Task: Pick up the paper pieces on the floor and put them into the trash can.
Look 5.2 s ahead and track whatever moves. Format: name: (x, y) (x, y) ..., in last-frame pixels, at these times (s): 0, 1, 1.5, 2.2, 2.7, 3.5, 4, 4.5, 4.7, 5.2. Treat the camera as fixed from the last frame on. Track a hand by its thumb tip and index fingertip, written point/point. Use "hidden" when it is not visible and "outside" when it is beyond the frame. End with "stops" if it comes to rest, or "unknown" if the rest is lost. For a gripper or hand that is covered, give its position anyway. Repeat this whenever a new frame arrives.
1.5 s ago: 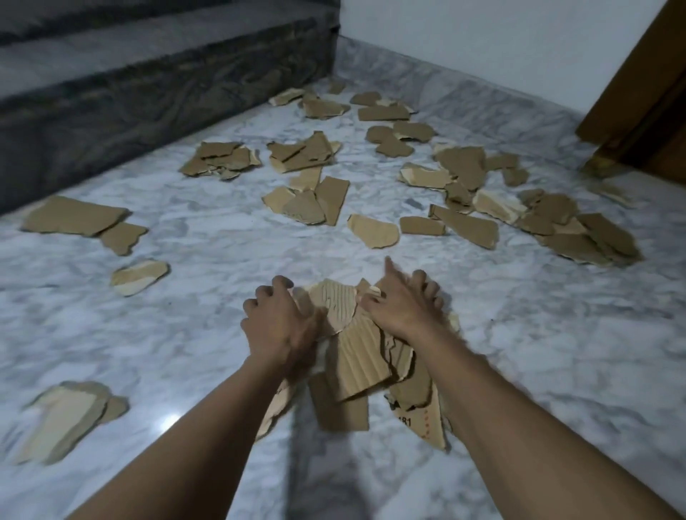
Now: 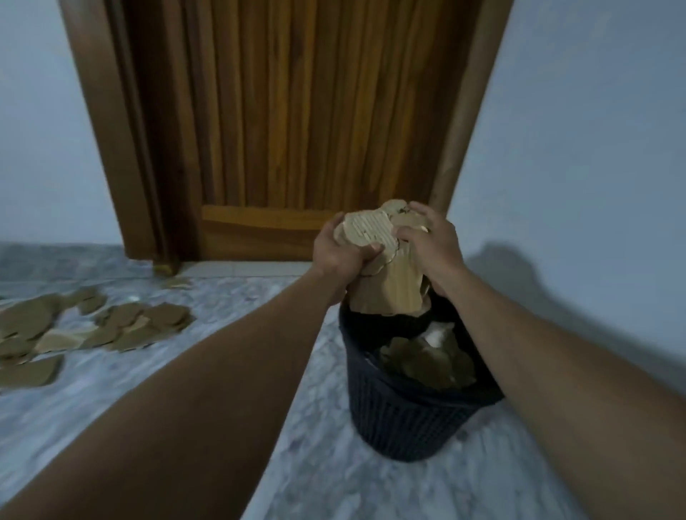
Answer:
handful of pale cardboard scraps: outside outside outside outside outside outside outside outside (27, 372) (385, 289)
handful of brown cardboard scraps: outside outside outside outside outside outside outside (132, 376) (243, 296) (434, 296)
left hand: (381, 249)/(346, 218) outside outside outside outside outside outside outside (36, 319)/(27, 290) (409, 257)/(381, 247)
right hand: (393, 230)/(404, 204) (33, 446)/(88, 383) outside outside outside outside outside outside/(31, 357) (158, 287)/(201, 257) (409, 260)/(442, 244)

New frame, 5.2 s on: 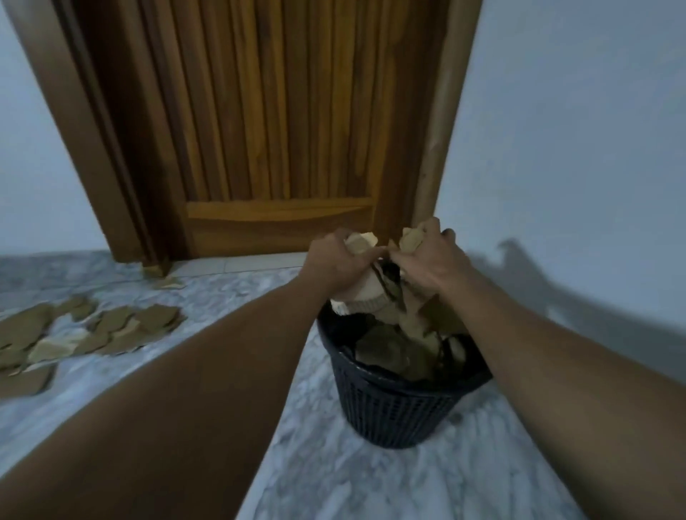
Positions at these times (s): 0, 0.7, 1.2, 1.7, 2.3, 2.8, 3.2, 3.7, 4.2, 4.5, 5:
black plastic trash can: (399, 370) (400, 361) (246, 326) (162, 336) (111, 336) stops
bunch of torn cardboard pieces: (123, 327) (123, 327) (123, 327) (123, 327) (123, 327) (127, 331) (143, 333) (107, 337) (76, 364) (53, 385) (6, 321)
left hand: (381, 244)/(355, 235) (315, 315)/(315, 283) (148, 295)/(158, 265) (85, 314)/(88, 284) outside (23, 362)/(13, 335) (54, 342)/(45, 329) (50, 337)/(49, 329) (44, 364)/(20, 346) (8, 378)/outside outside
right hand: (382, 247)/(418, 227) (474, 319)/(460, 315) (329, 284)/(330, 267) (235, 282)/(259, 275) outside/(3, 240) (119, 309)/(156, 296) (140, 289)/(164, 282) (108, 296)/(142, 297) (81, 327)/(119, 328) (36, 359)/(64, 347) outside/(7, 264)

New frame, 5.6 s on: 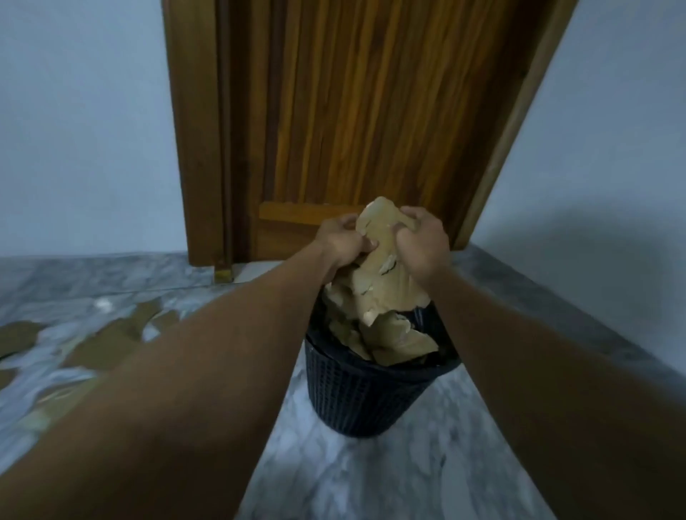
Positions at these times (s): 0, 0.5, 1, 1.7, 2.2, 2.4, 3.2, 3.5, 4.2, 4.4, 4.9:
bunch of torn cardboard pieces: (105, 348) (105, 348) (105, 348) (111, 361) (103, 391) (111, 409) (93, 442) (160, 327) (388, 292) (376, 327) hidden
left hand: (377, 246)/(361, 222) (246, 267)/(239, 257) (156, 476)/(73, 465) (117, 383)/(59, 366) (89, 380)/(27, 385) (73, 395)/(39, 395) (77, 447)/(48, 427) (138, 321)/(98, 281) (365, 266)/(355, 248) (280, 255)/(280, 239) outside
right hand: (397, 223)/(400, 207) (307, 227)/(326, 215) (169, 410)/(207, 361) (126, 329)/(156, 306) (110, 366)/(116, 344) (118, 386)/(133, 355) (99, 413)/(125, 371) (163, 295)/(189, 260) (410, 256)/(417, 225) (359, 230)/(372, 203) (127, 455)/(184, 401)

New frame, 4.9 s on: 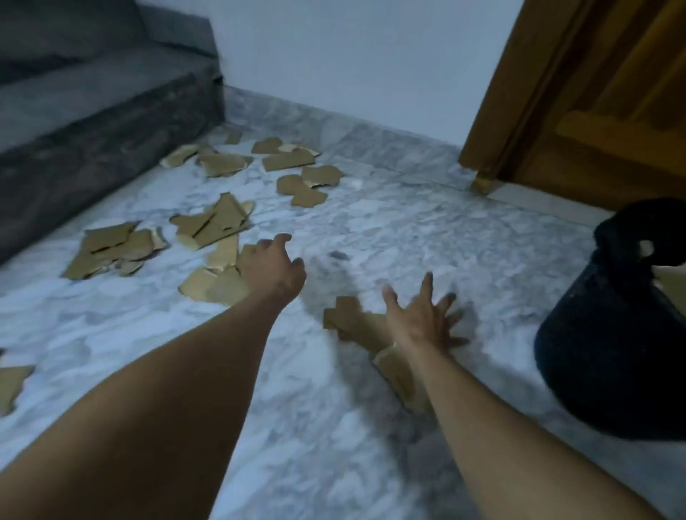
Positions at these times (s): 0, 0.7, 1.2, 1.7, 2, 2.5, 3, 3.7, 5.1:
black plastic trash can: (622, 327) (622, 327) (622, 327) (622, 327) (622, 327) (622, 327) (622, 327) (622, 327) (398, 233)
bunch of large cardboard pieces: (217, 252) (239, 261) (229, 266) (241, 291) (237, 299) (300, 243) (588, 133) (414, 196) (414, 196)
left hand: (298, 259)/(285, 236) (217, 250)/(184, 239) (234, 248)/(192, 235) (209, 259)/(153, 266) (209, 263)/(174, 279) (278, 197)/(230, 162) outside/(615, 27) outside (369, 165)/(370, 146)
right hand: (385, 284)/(428, 271) (267, 243)/(293, 232) (195, 201)/(216, 188) (223, 235)/(241, 227) (210, 259)/(223, 246) (283, 202)/(293, 168) outside outside (532, 175)/(555, 162)

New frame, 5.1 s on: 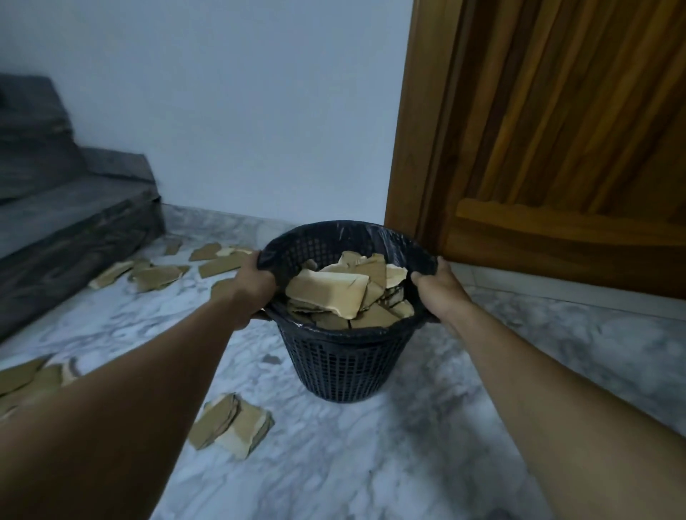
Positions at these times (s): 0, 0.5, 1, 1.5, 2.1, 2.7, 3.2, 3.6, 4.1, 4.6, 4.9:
black plastic trash can: (345, 316) (360, 326) stops
handful of flat cardboard pieces: outside outside outside outside outside outside outside (16, 399) outside outside outside
handful of ragged cardboard scraps: (30, 384) (30, 384) (30, 384) (30, 384) outside (10, 412) (76, 409) (116, 403) (119, 407) (146, 437) (154, 430)
left hand: (272, 279)/(275, 260) (210, 286)/(191, 279) outside outside outside outside outside (37, 382)/(27, 351) outside outside outside
right hand: (417, 272)/(439, 256) (289, 243)/(308, 215) (160, 427)/(211, 383) outside/(66, 374) outside outside (16, 438)/(42, 401) (63, 434)/(87, 395) (62, 441)/(91, 401) (79, 484)/(107, 437) (85, 474)/(115, 426)

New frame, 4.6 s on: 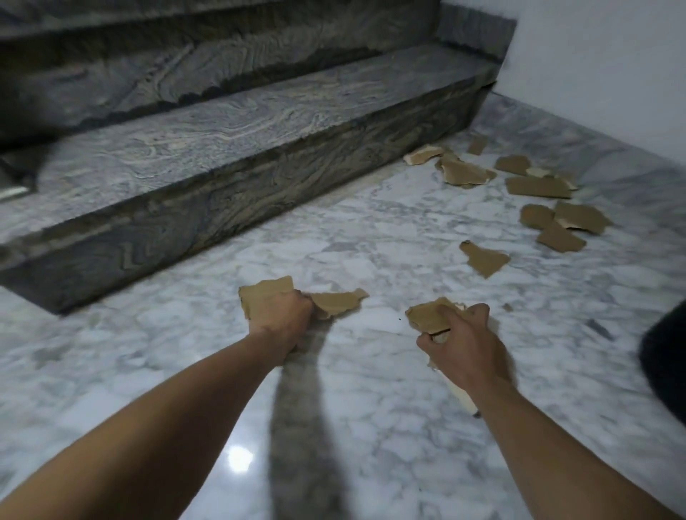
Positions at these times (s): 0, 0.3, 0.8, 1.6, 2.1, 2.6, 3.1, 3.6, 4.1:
handful of flat cardboard pieces: (281, 306) (281, 312) (294, 324) outside outside stops
handful of ragged cardboard scraps: (442, 324) (456, 325) (437, 326) outside outside stops
handful of small cardboard scraps: (465, 173) (465, 173) (465, 173) (465, 173) (465, 173) (465, 173) (465, 173) (467, 168) (464, 186)
handful of brown cardboard pieces: (550, 204) (550, 204) (550, 204) (550, 204) (550, 204) (550, 204) (550, 204) (555, 213) (541, 192)
left hand: (296, 318)/(300, 311) (318, 310)/(298, 304) (320, 321)/(271, 297) outside outside (656, 157)/(634, 133) (518, 252)/(510, 202) (492, 204)/(492, 146) (491, 190)/(477, 172)
right hand: (420, 339)/(437, 311) (436, 337)/(454, 308) (418, 336)/(438, 306) outside outside outside (592, 196)/(621, 180) (521, 212)/(560, 188) (513, 180)/(545, 162)

